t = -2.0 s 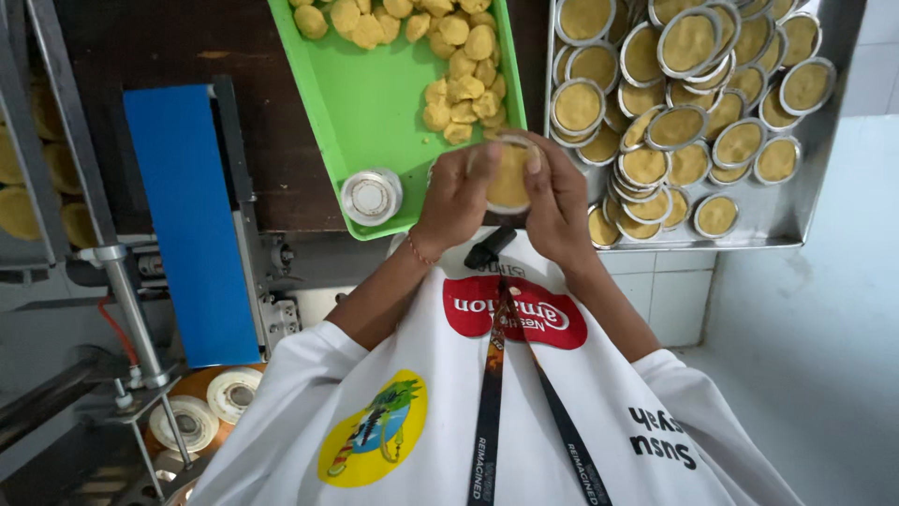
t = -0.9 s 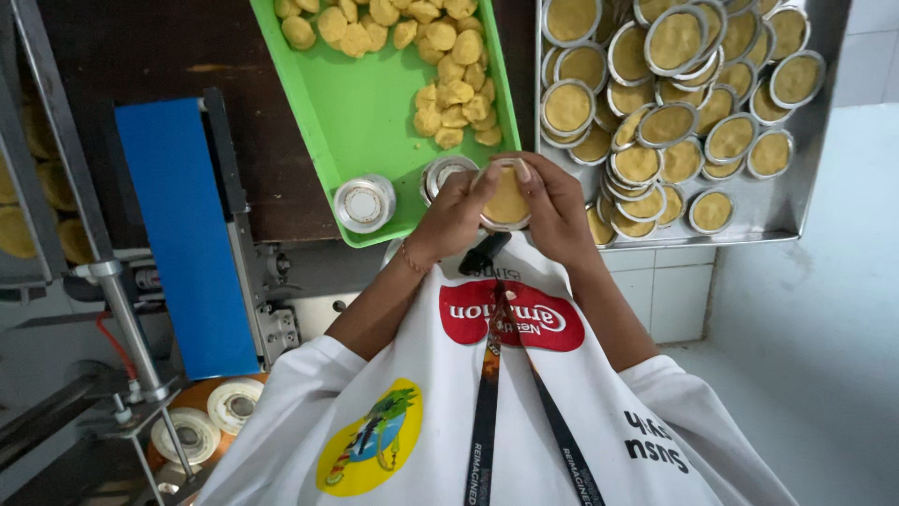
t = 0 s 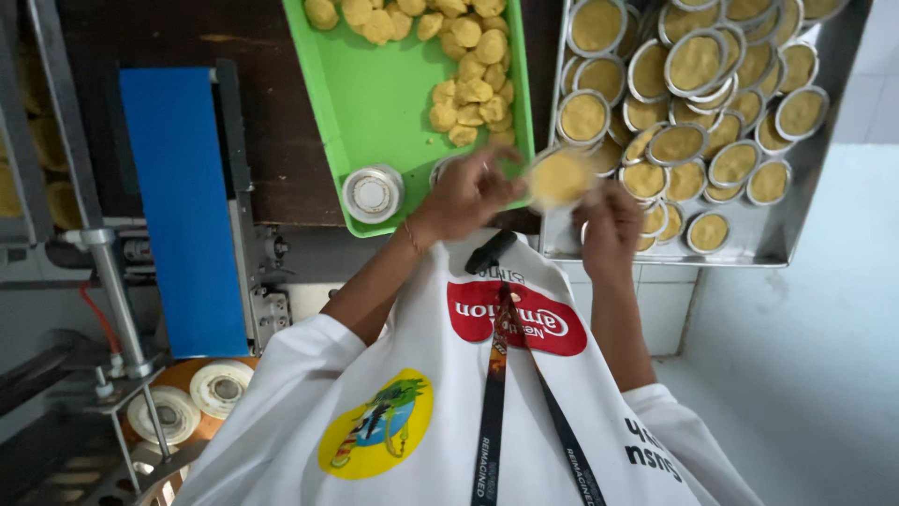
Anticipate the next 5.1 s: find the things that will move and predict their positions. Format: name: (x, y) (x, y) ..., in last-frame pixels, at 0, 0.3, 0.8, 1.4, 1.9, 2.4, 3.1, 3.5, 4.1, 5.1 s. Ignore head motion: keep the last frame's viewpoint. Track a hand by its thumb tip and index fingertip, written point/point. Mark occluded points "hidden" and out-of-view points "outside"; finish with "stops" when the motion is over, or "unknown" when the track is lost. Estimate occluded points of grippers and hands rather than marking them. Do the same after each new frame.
small metal tart tin lined with dough: (560, 179) (694, 89) stops
small metal tart tin: hidden (465, 179) (465, 179) (465, 179) (492, 193) (523, 201) (506, 183) (506, 187) (512, 193) (517, 187)
yellow dough piece: hidden hidden (444, 113) (445, 93) (493, 187) (513, 203) (505, 182) (505, 185) (512, 193) (516, 188)
left hand: (523, 189)/(521, 164) (443, 122)/(416, 89) (459, 116)/(431, 115) (443, 101)/(426, 70) (490, 195)/(478, 183) (501, 186)/(498, 214) (487, 169)/(508, 208) (488, 165)/(501, 191) (511, 167)/(517, 206) (515, 165)/(532, 177)
right hand: (592, 192)/(584, 201) (560, 199)/(549, 193) (560, 191)/(561, 180) (558, 190)/(563, 174) (534, 189)/(534, 164) (529, 187)/(519, 189) (506, 180)/(521, 141) (527, 170)/(525, 123) (536, 166)/(509, 154) (542, 176)/(532, 146)

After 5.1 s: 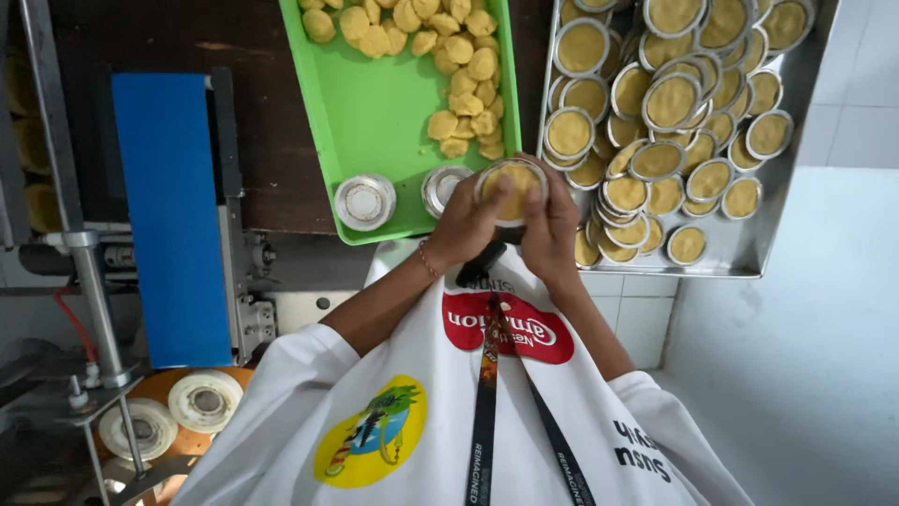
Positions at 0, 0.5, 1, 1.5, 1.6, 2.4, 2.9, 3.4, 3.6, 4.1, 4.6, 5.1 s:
small metal tart tin: (511, 193) (514, 195) (506, 219) (644, 153) stops
yellow dough piece: (511, 193) (516, 195) (506, 216) (644, 153) stops
small metal tart tin: (448, 191) (448, 191) (448, 191) (448, 191) (448, 191) (503, 204) (518, 209) (509, 193) (511, 192) (504, 203) (504, 195) (516, 216)
yellow dough piece: hidden hidden (435, 128) (443, 123) (437, 129) (506, 210) (519, 208) (511, 193) (514, 193) (504, 203) (504, 195) (516, 213)
left hand: (508, 173)/(524, 186) (495, 174)/(518, 202) (530, 228)/(524, 216) (444, 128)/(434, 111) (434, 139)/(430, 130) (516, 238)/(505, 202) (495, 186)/(500, 219) (494, 171)/(502, 207) (495, 165)/(500, 209) (500, 175)/(511, 212) (506, 174)/(509, 201) (540, 220)/(519, 228)
right hand: (534, 184)/(524, 155) (514, 198)/(518, 168) (534, 214)/(537, 225) (570, 197)/(562, 193) (564, 196)/(559, 192) (512, 201)/(506, 202) (533, 192)/(520, 171) (520, 185)/(521, 151) (520, 184)/(529, 142) (518, 192)/(515, 149) (523, 192)/(517, 163) (566, 206)/(545, 206)

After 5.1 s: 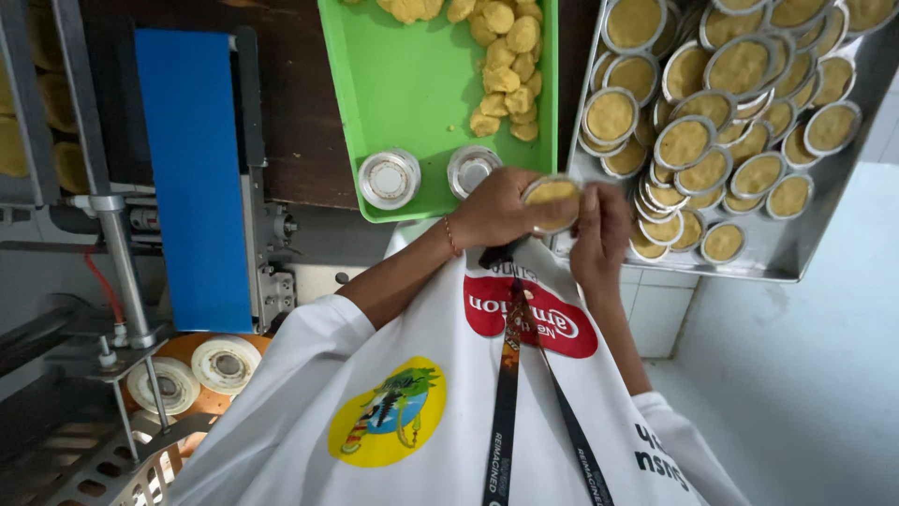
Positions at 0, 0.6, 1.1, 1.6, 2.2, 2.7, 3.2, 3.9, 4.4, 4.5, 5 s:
small metal tart tin: (551, 204) (795, 38) stops
yellow dough piece: (551, 201) (795, 38) stops
small metal tart tin: (473, 170) (473, 170) (473, 170) (522, 187) (544, 190) (532, 170) (525, 193) (531, 207) (555, 218) (629, 164) hidden
yellow dough piece: hidden hidden (484, 94) (526, 197) (544, 190) (539, 168) (528, 194) (531, 211) (556, 218) (629, 164) hidden
left hand: (575, 209)/(550, 216) (485, 90)/(505, 69) (487, 101)/(484, 84) (535, 194)/(528, 185) (540, 181)/(531, 214) (519, 151)/(533, 190) (529, 169)/(530, 199) (533, 176)/(532, 213) (572, 221)/(562, 213) (547, 156)/(547, 154) (520, 102)/(525, 83)
right hand: (602, 194)/(578, 192) (615, 191)/(610, 179) (612, 190)/(613, 178) (525, 198)/(527, 167) (570, 179)/(562, 158) (530, 177)/(556, 121) (549, 184)/(543, 139) (550, 180)/(536, 165) (586, 220)/(587, 221) (641, 202)/(620, 208) (606, 197)/(612, 179)

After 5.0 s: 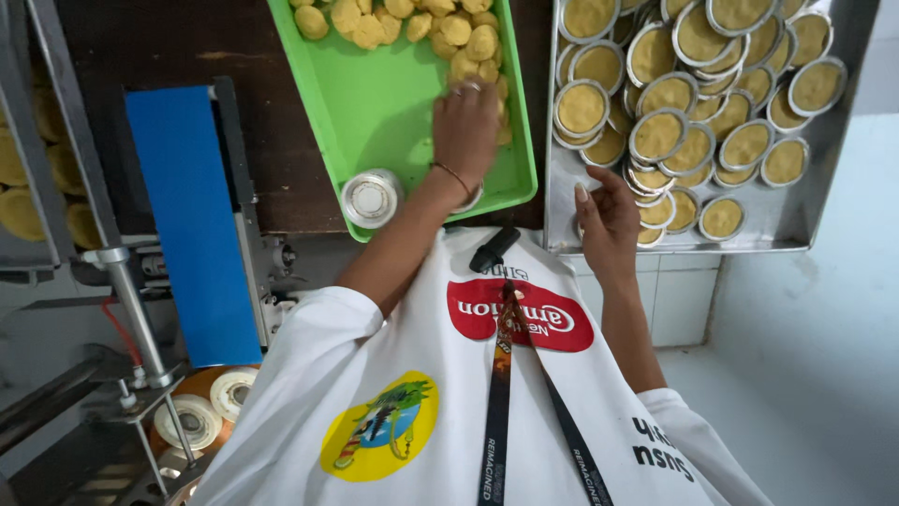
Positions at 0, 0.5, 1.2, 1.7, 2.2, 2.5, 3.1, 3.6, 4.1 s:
small metal tart tin: (465, 194) (455, 184) (508, 183) (495, 182) (500, 193) (498, 188) (499, 198) (494, 219) (719, 62)
yellow dough piece: hidden (464, 189) (510, 178) (505, 176) (510, 190) (507, 186) (511, 192) (517, 212) (723, 60)
left hand: (490, 109)/(492, 90) (463, 195)/(456, 184) (505, 169)/(512, 204) (502, 170)/(507, 202) (499, 163)/(515, 202) (502, 162)/(513, 203) (521, 182)/(527, 197) (519, 185)/(516, 211) (478, 135)/(446, 105)
right hand: (583, 190)/(588, 172) (574, 180)/(585, 161) (523, 181)/(530, 151) (509, 176)/(521, 135) (535, 168)/(509, 144) (530, 163)/(513, 142) (541, 158)/(509, 173) (559, 185)/(526, 173) (633, 182)/(625, 175)

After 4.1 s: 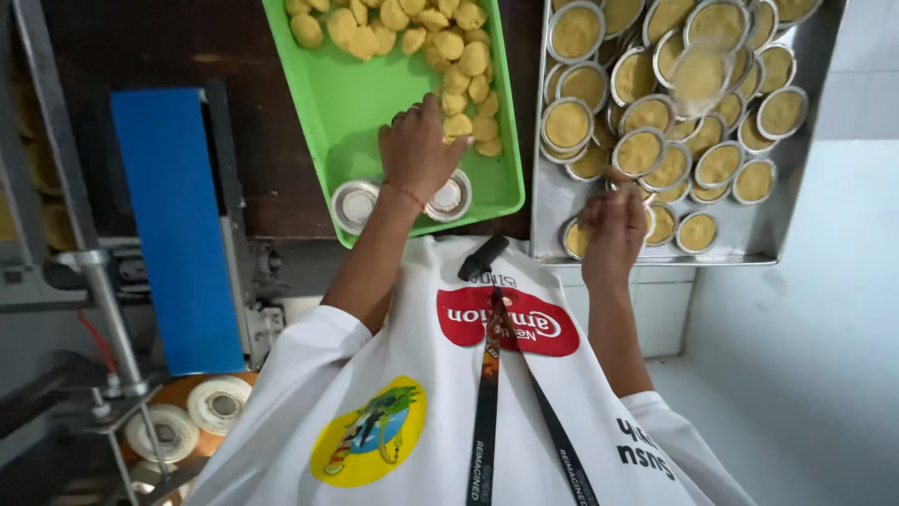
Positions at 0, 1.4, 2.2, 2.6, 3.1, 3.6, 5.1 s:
small metal tart tin: (447, 195) (498, 207) (495, 204) (496, 201) (503, 196) (487, 206) (505, 203)
yellow dough piece: (457, 126) (495, 209) (495, 205) (498, 205) (505, 197) (491, 206) (504, 203)
left hand: (468, 142)/(437, 112) (507, 234)/(488, 201) (480, 188)/(499, 202) (495, 173)/(492, 214) (491, 180)/(498, 215) (476, 170)/(488, 204) (496, 188)/(498, 211)
right hand: (617, 190)/(609, 183) (510, 199)/(512, 203) (511, 190)/(504, 158) (512, 175)/(502, 152) (522, 176)/(509, 151) (498, 203)/(495, 158) (545, 180)/(517, 177)

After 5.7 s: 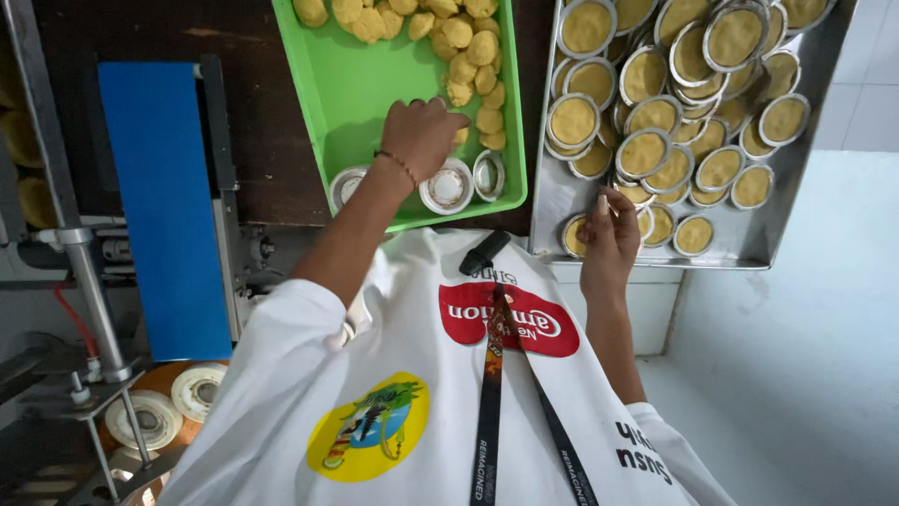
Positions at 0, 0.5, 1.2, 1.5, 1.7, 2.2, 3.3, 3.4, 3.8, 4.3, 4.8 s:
small metal tart tin: (447, 187) (447, 187) (446, 186) (500, 197) (517, 204) (515, 185) (505, 183) (505, 192) (501, 186) (521, 203) (705, 114)
yellow dough piece: (459, 134) (453, 128) (455, 182) (499, 197) (514, 203) (518, 187) (504, 184) (505, 194) (503, 187) (520, 205) (705, 114)
empty metal tart tin: hidden hidden hidden (455, 153) (461, 130) (443, 126) stops
left hand: (449, 142)/(459, 134) (444, 138)/(452, 133) (452, 191)/(448, 189) (503, 209)/(495, 201) (525, 236)/(492, 162) (504, 173)/(511, 208) (499, 159)/(518, 186) (493, 173)/(506, 203) (495, 153)/(511, 187) (521, 189)/(519, 217) (485, 125)/(464, 109)
right hand: (604, 203)/(603, 193) (604, 194)/(603, 189) (583, 194)/(591, 181) (534, 204)/(532, 174) (524, 198)/(522, 199) (548, 174)/(519, 152) (519, 172)/(519, 145) (524, 170)/(508, 146) (503, 191)/(516, 136) (544, 178)/(512, 193) (633, 195)/(617, 179)

